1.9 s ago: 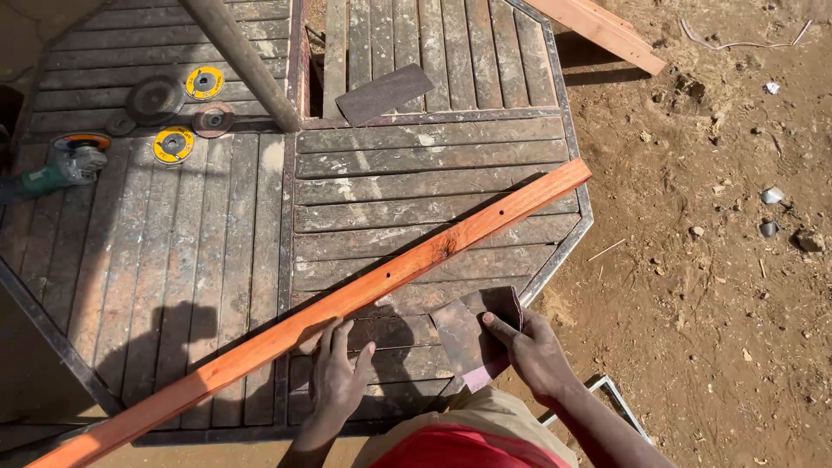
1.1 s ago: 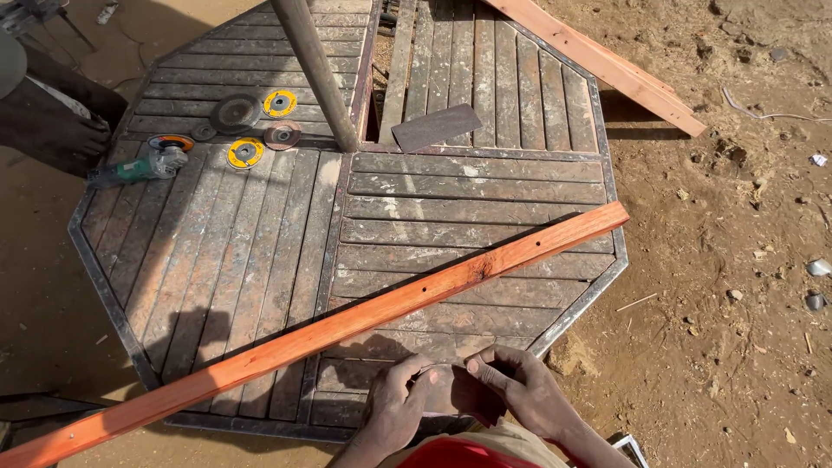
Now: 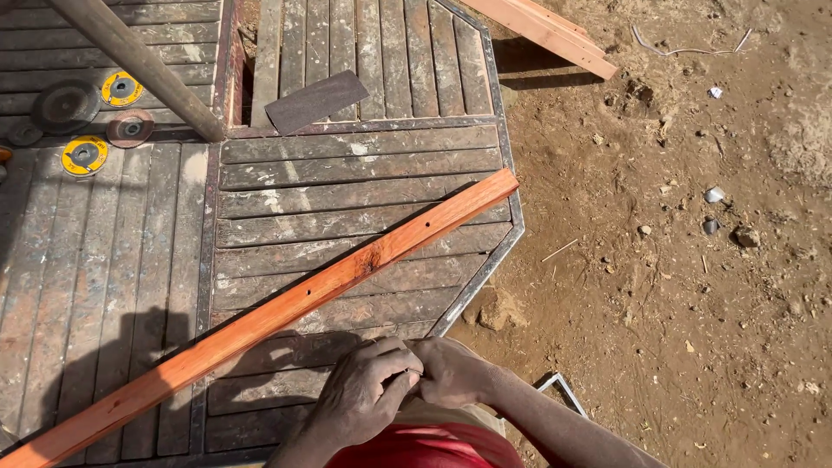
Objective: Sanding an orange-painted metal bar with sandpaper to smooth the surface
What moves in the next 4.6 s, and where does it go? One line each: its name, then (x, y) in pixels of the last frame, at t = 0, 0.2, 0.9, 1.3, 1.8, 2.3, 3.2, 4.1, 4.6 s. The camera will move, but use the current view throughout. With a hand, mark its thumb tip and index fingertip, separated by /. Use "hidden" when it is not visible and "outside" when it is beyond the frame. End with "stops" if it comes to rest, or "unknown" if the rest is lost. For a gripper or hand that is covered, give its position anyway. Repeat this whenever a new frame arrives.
long orange bar: (182, 368) (182, 368) (182, 368) (182, 368) (182, 368) (184, 380) (189, 385) (192, 374) (196, 372)
folded sandpaper sheet: (416, 377) (418, 370) (371, 362) (392, 348) (470, 315) (528, 200) (518, 199) (491, 195) (490, 195)
left hand: (414, 373)/(416, 380) (419, 364)/(429, 369) (345, 375)/(343, 343) (266, 405)/(266, 382) (289, 380)/(271, 350) (302, 325)/(286, 277) (298, 328)/(284, 285) (301, 322)/(284, 280) (300, 314)/(284, 278)
right hand: (425, 388)/(423, 386) (425, 374)/(404, 368) (394, 380)/(361, 362) (408, 359)/(410, 370) (474, 307)/(485, 315) (527, 206)/(531, 187) (524, 223)/(519, 211) (495, 170)/(499, 202) (492, 174)/(494, 197)

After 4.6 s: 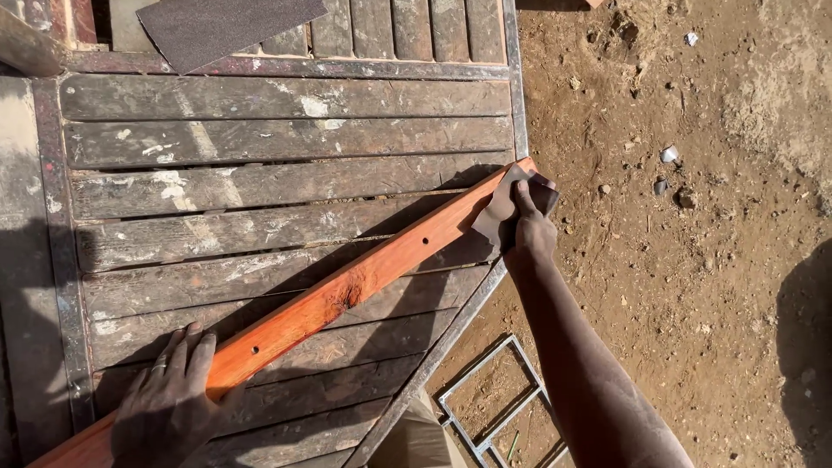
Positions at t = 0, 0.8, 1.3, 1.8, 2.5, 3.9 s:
long orange bar: (78, 452) (103, 428) (106, 424) (110, 426) (95, 438) (72, 465)
folded sandpaper sheet: (512, 208) (501, 206) (477, 219) (524, 185) (406, 282) (313, 327)
right hand: (520, 180)/(516, 210) (503, 173)/(506, 206) (464, 193)/(487, 220) (515, 156)/(530, 182) (409, 250)/(412, 257) (314, 294)/(325, 334)

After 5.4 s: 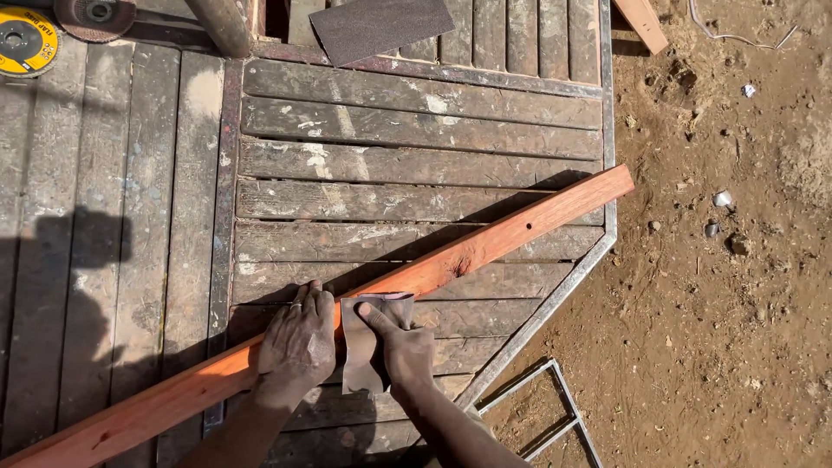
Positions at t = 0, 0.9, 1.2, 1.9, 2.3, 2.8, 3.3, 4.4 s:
long orange bar: (182, 394) (201, 391) (209, 387) (175, 404) (195, 388) (202, 384) (202, 386) (192, 386)
folded sandpaper sheet: (373, 341) (380, 359) (486, 281) (173, 411) (246, 372) (491, 273) (326, 332) (208, 371)
left hand: (322, 325)/(324, 290) (319, 309)/(327, 268) (360, 331)/(326, 266) (166, 412)/(155, 355) (196, 415)/(163, 351) (196, 413)/(165, 355) stops
right hand: (360, 310)/(399, 336) (368, 329)/(390, 345) (498, 273)/(501, 251) (188, 454)/(144, 405) (225, 411)/(252, 351) (484, 300)/(496, 270) (352, 366)/(319, 327) (188, 433)/(189, 372)

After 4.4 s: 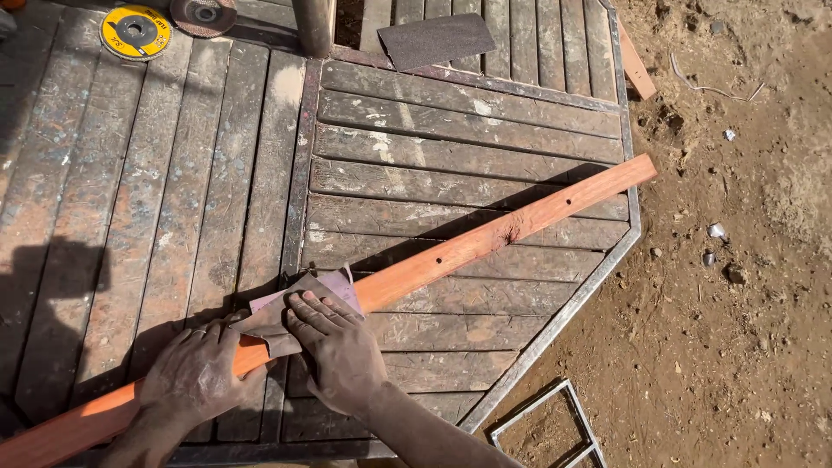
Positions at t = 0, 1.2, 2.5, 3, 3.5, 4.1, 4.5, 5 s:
long orange bar: (260, 347) (208, 372) (300, 321) (267, 333) (284, 326) (286, 327) (276, 348) (161, 399)
folded sandpaper sheet: (302, 311) (345, 286) (218, 378) (73, 459) outside (375, 384) (331, 420) (322, 452)
left hand: (264, 373)/(235, 321) (350, 338)/(372, 303) (223, 417)/(209, 383) (123, 449)/(90, 441) outside (365, 418)/(370, 394) (301, 444)/(303, 437) outside
right hand: (283, 366)/(284, 311) (404, 237)/(413, 235) (400, 229)/(417, 233) (399, 229)/(421, 233) (401, 234)/(408, 235) (393, 233)/(418, 240) (377, 255)/(381, 256) (356, 434)/(359, 452)

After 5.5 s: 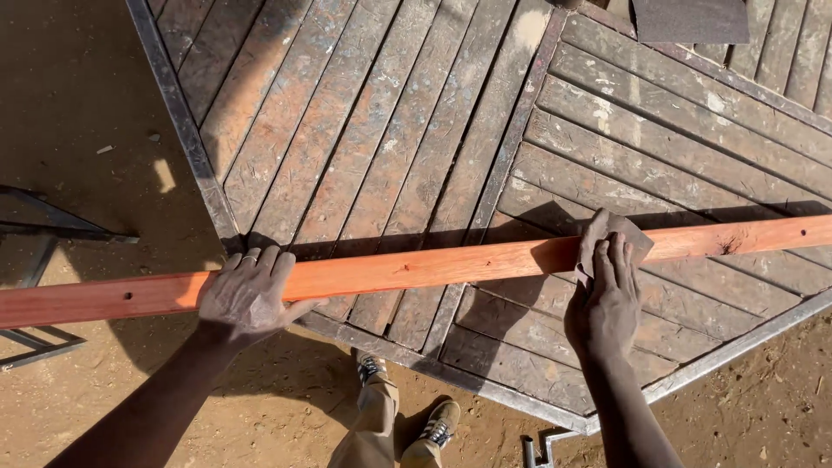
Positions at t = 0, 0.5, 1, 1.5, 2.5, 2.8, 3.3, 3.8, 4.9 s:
long orange bar: (406, 270) (405, 267) (396, 272) (406, 269) (396, 268) (411, 264) (422, 263) (414, 266) (418, 269)
folded sandpaper sheet: (611, 247) (592, 259) (597, 241) (577, 255) (292, 395) (581, 197) (547, 187) stops
left hand: (317, 305)/(289, 261) (320, 296)/(282, 258) (314, 302)/(271, 271) (317, 302)/(286, 261) (309, 300)/(285, 248) (393, 278)/(392, 259) (407, 259)/(406, 249) (353, 236)/(346, 241) (410, 268)/(396, 259)
right hand: (577, 280)/(602, 240) (582, 311)/(583, 257) (592, 280)/(594, 236) (558, 293)/(572, 254) (312, 360)/(299, 339) (585, 223)/(593, 216) (558, 210)/(566, 198) stops

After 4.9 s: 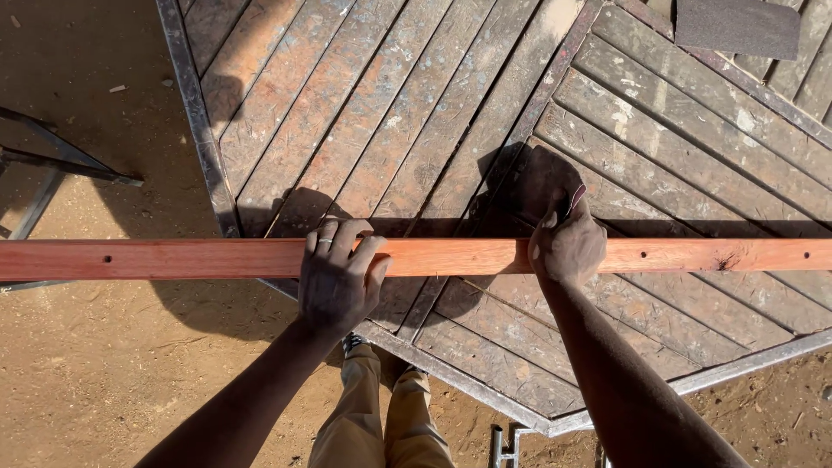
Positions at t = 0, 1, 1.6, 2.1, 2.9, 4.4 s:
long orange bar: (403, 257) (396, 259) (403, 260) (382, 257) (361, 255) (373, 256)
folded sandpaper sheet: (549, 186) (546, 186) (568, 178) (516, 258) (473, 253) (449, 248)
left hand: (391, 257)/(379, 246) (481, 317)/(474, 307) (350, 273)/(326, 220) (284, 283)/(265, 229) (278, 284)/(270, 229) (278, 278)/(267, 228)
right hand: (556, 215)/(565, 212) (553, 203)/(563, 211) (569, 210)/(575, 211) (491, 294)/(499, 262) (447, 286)/(457, 265) (428, 286)/(434, 263)

